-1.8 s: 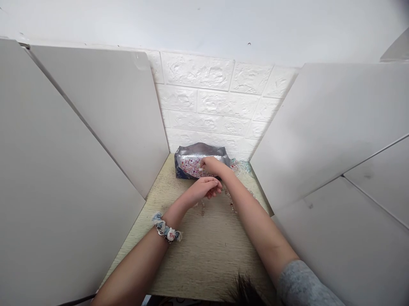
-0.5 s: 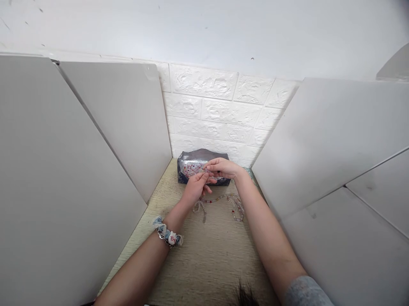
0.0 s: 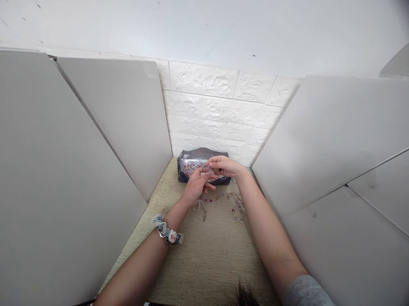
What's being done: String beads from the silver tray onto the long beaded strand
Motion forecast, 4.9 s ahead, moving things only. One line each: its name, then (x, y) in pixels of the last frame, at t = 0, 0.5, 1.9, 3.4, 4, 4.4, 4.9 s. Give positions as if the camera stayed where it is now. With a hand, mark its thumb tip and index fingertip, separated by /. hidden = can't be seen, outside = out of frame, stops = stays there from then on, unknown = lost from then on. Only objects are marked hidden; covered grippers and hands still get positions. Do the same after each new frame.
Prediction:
left hand: (212, 171)/(210, 173) (207, 169)/(208, 173) (203, 167)/(203, 173) (199, 165)/(201, 167) stops
right hand: (209, 166)/(207, 167) (207, 165)/(207, 169) (204, 166)/(203, 170) (201, 164)/(196, 165) stops

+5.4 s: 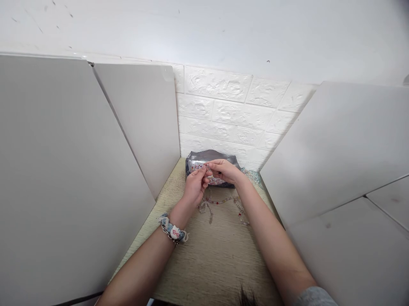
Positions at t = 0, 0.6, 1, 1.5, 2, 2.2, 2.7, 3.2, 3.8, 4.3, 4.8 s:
right hand: (208, 165)/(204, 166) (207, 170)/(203, 170) (210, 165)/(214, 173) (208, 166)/(205, 172) (218, 161)/(214, 149) (220, 156)/(219, 150) (212, 156)/(212, 162) (210, 155)/(207, 163) (207, 158)/(206, 167) stops

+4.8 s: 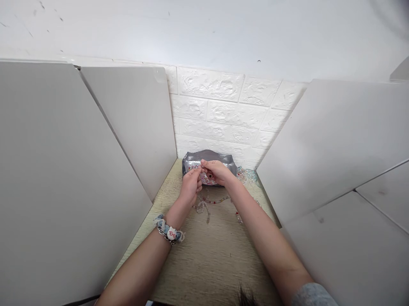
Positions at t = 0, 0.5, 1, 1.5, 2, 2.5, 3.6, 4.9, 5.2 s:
right hand: (201, 160)/(203, 170) (201, 160)/(203, 170) (201, 160)/(204, 170) (201, 160)/(203, 171) (201, 161)/(203, 172) (201, 161)/(203, 171) (198, 162)/(204, 171) (208, 162)/(207, 170) (209, 157)/(209, 163)

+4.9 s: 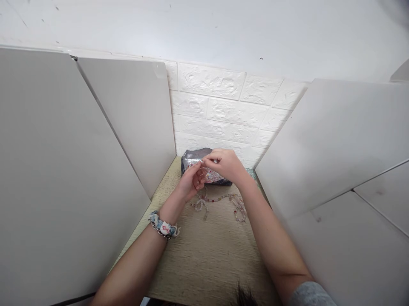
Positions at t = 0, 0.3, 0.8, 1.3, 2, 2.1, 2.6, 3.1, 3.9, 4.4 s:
left hand: (202, 163)/(205, 167) (203, 164)/(205, 168) (201, 168)/(198, 174) (202, 166)/(206, 167) (204, 166)/(206, 172) (204, 166)/(205, 172) (204, 166)/(204, 172) (203, 165)/(205, 170) (201, 165)/(201, 173) (200, 162)/(206, 164)
right hand: (207, 160)/(206, 168) (208, 155)/(208, 162) (212, 170)/(210, 172) (210, 172)/(209, 174) (207, 161)/(205, 163) (206, 161)/(204, 164) (205, 160)/(205, 162) (205, 161)/(204, 161) (201, 166)/(200, 168) (205, 159)/(201, 163)

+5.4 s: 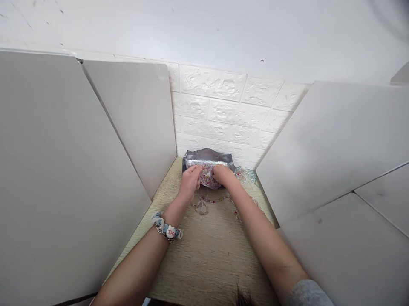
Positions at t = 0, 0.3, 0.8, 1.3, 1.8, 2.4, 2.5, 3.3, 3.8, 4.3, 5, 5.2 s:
left hand: (203, 167)/(204, 170) (205, 166)/(207, 168) (205, 166)/(206, 168) (206, 165)/(206, 170) (205, 165)/(206, 169) (203, 165)/(203, 172) (202, 164)/(202, 171) (212, 172)/(218, 172) (209, 178)/(208, 190) (213, 190)/(218, 195) (215, 174)/(219, 171) (215, 176)/(217, 176)
right hand: (217, 175)/(215, 177) (214, 168)/(213, 171) (208, 165)/(207, 163) (208, 164)/(208, 163) (207, 164)/(207, 162) (204, 167)/(204, 164) (203, 167)/(202, 165) (229, 142)/(229, 147) unknown

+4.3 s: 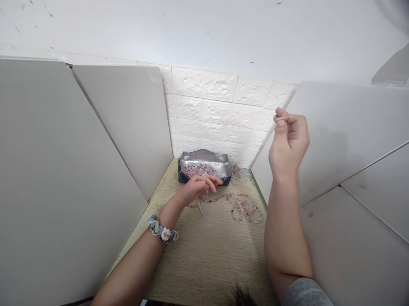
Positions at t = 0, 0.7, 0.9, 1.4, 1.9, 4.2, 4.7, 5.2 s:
long beaded strand: (220, 197) (221, 197) (221, 197) (221, 189) (217, 186) hidden (230, 196) (230, 197)
left hand: (208, 189)/(214, 194) (210, 174)/(214, 171) (210, 176)/(212, 176) (206, 169)/(202, 177) (204, 177)/(202, 186) unknown
right hand: (285, 122)/(275, 121) (211, 169)/(209, 178) (211, 168)/(210, 177) (210, 165)/(212, 173) (210, 166)/(211, 172) unknown

